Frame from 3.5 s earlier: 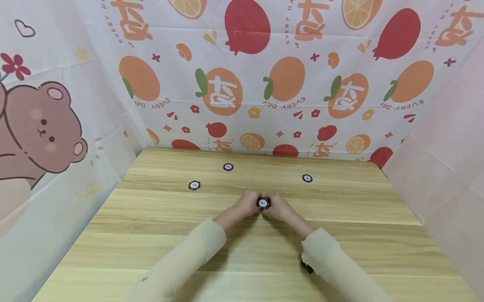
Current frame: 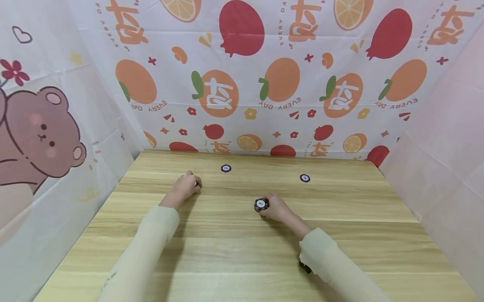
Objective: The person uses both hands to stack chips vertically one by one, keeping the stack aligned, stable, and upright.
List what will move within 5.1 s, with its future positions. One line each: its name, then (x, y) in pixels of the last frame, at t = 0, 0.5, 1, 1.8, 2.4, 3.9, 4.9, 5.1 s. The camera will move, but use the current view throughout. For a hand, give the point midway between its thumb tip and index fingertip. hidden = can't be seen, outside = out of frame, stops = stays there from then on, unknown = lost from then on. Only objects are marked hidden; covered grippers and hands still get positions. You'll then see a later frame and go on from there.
black poker chip: (196, 184) (196, 183) (204, 185) (212, 188) (223, 191) (250, 199) (264, 203) (264, 203)
left hand: (187, 188) (185, 188) (192, 190) (201, 192) (213, 195) (239, 202) (250, 205) (250, 205)

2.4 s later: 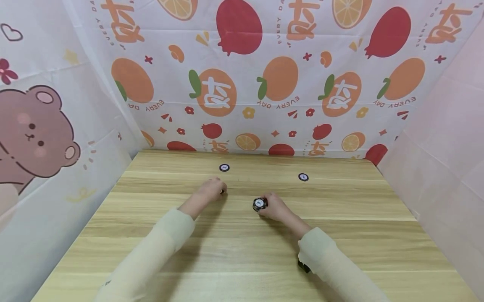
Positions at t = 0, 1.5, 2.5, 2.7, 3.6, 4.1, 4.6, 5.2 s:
black poker chip: (222, 191) (248, 198) (262, 202) stops
left hand: (211, 195) (238, 202) (248, 205) (249, 205) (250, 207) (243, 209) stops

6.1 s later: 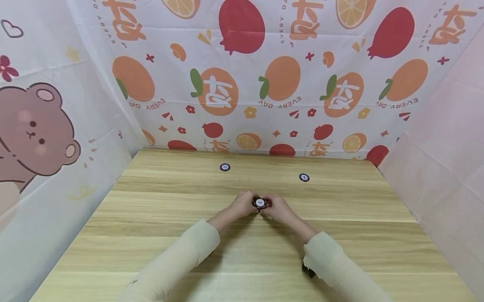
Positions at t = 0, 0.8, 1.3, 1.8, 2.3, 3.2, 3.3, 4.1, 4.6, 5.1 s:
purple poker chip: (304, 177) (304, 177) (304, 177) (304, 177) (303, 181) (300, 182) (300, 182) (299, 183) (294, 186) (293, 190)
right hand: (248, 207) (253, 205) (278, 193) (289, 184) (289, 184) (288, 182) (288, 182) (286, 184) (279, 188) (277, 192)

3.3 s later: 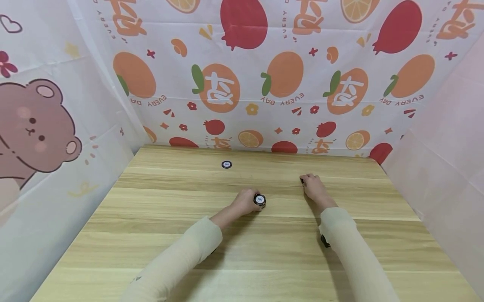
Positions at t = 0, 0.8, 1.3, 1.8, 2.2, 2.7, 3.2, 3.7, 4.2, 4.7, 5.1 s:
purple poker chip: (302, 180) (301, 181) (297, 184) (295, 188) (294, 190) (287, 192) (280, 192) (272, 194) (264, 197) (261, 199) (260, 200)
right hand: (290, 180) (288, 182) (281, 186) (279, 190) (278, 193) (270, 195) (263, 196) (254, 197) (247, 200) (244, 201) (243, 201)

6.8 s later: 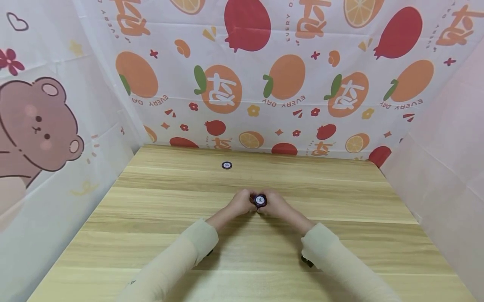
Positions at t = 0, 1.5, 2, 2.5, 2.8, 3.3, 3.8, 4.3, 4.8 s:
left hand: (245, 203) (215, 175) (215, 176) (214, 178) (215, 179) (216, 181) (216, 185) stops

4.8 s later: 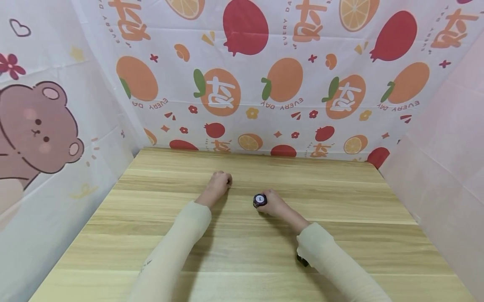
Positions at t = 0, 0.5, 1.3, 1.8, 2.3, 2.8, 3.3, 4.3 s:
purple poker chip: hidden (232, 183) (235, 186) (240, 188) (245, 189) (250, 191) (257, 195) (264, 198)
left hand: (217, 186) (221, 187) (225, 192) (230, 193) (235, 193) (241, 194) (248, 198) (252, 199)

